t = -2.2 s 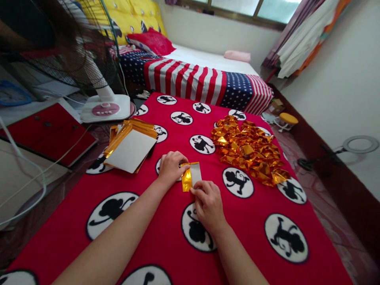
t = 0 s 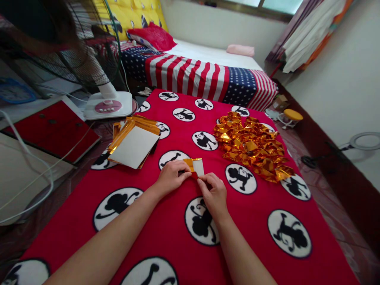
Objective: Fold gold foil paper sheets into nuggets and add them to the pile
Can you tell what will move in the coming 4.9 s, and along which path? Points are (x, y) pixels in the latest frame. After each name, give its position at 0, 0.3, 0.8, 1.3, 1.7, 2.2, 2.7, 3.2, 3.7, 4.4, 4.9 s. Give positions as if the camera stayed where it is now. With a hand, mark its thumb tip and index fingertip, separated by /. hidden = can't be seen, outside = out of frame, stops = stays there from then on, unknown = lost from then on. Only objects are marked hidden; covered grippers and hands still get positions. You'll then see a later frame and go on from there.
right hand: (199, 180)/(197, 182) (199, 183)/(198, 182) (197, 184)/(196, 186) (197, 184)/(197, 188) (196, 185)/(198, 189) (196, 188)/(196, 194) (197, 189)/(196, 193) (196, 188)/(196, 191) (198, 187)/(197, 191) (198, 189)/(192, 185) (196, 188)/(193, 189)

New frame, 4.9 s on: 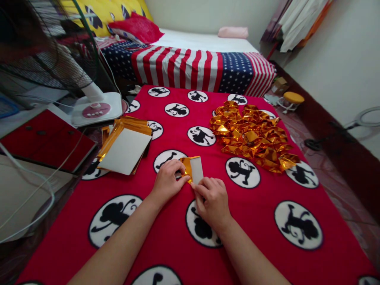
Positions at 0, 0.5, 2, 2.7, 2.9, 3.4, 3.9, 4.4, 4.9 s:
partly folded gold foil sheet: (193, 169) (193, 168) (199, 162) (200, 162) (199, 164) (200, 165) (200, 163) stops
left hand: (188, 176)/(184, 176) (187, 174)/(186, 175) (193, 171)/(196, 171) (194, 171)/(196, 172) (195, 172)/(197, 172) stops
right hand: (196, 188)/(192, 189) (193, 184)/(194, 189) (204, 181)/(197, 179) (203, 184)/(196, 180) (208, 181)/(202, 176) (213, 178)/(206, 167) (206, 175)/(201, 175) (201, 172)/(200, 173) (201, 170)/(201, 172)

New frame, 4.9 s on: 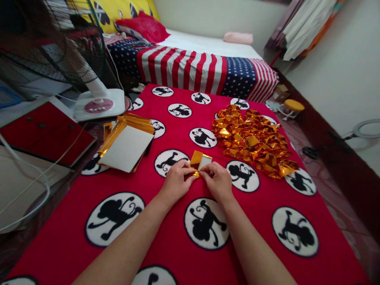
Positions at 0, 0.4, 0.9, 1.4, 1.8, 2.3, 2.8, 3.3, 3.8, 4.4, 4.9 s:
right hand: (201, 172)/(201, 173) (202, 171)/(201, 174) (202, 171)/(202, 174) (201, 176)/(202, 173) (201, 175)/(201, 174) (203, 172)/(201, 173) (201, 171)/(200, 172) (200, 183)/(197, 172) (206, 183)/(204, 172) (213, 175)/(208, 170) (195, 152)/(198, 148)

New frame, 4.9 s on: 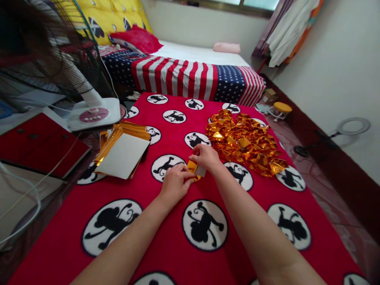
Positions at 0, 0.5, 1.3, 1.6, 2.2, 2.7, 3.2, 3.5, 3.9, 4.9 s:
partly folded gold foil sheet: (197, 168) (196, 185) (194, 190) (188, 184) (189, 182) (188, 179) (188, 179) (188, 178) stops
left hand: (193, 179)/(196, 177) (183, 173)/(190, 176) (192, 176)/(187, 175) (190, 172)/(187, 168) (189, 174)/(193, 179) (186, 187)/(190, 184) (189, 193)/(190, 186) (189, 191)/(189, 187) (188, 190)/(188, 190) (186, 189)/(189, 191)
right hand: (190, 156)/(193, 152) (209, 182)/(208, 183) (207, 192)/(204, 193) (197, 193)/(194, 193) (199, 194)/(192, 187) (198, 194)/(194, 187) (201, 192)/(193, 188) (200, 193)/(195, 187) (197, 187)/(193, 188) (192, 183)/(189, 185)

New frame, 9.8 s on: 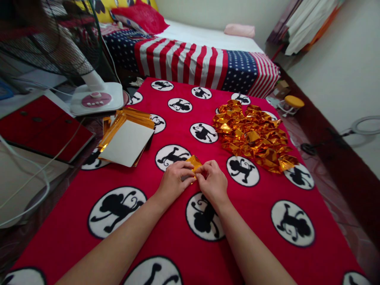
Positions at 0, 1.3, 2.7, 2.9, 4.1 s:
left hand: (194, 178)/(196, 176) (185, 166)/(193, 166) (178, 179)/(187, 181) (179, 180)/(187, 183) (185, 183)/(189, 183)
right hand: (199, 173)/(198, 173) (202, 178)/(196, 179) (198, 183)/(194, 180) stops

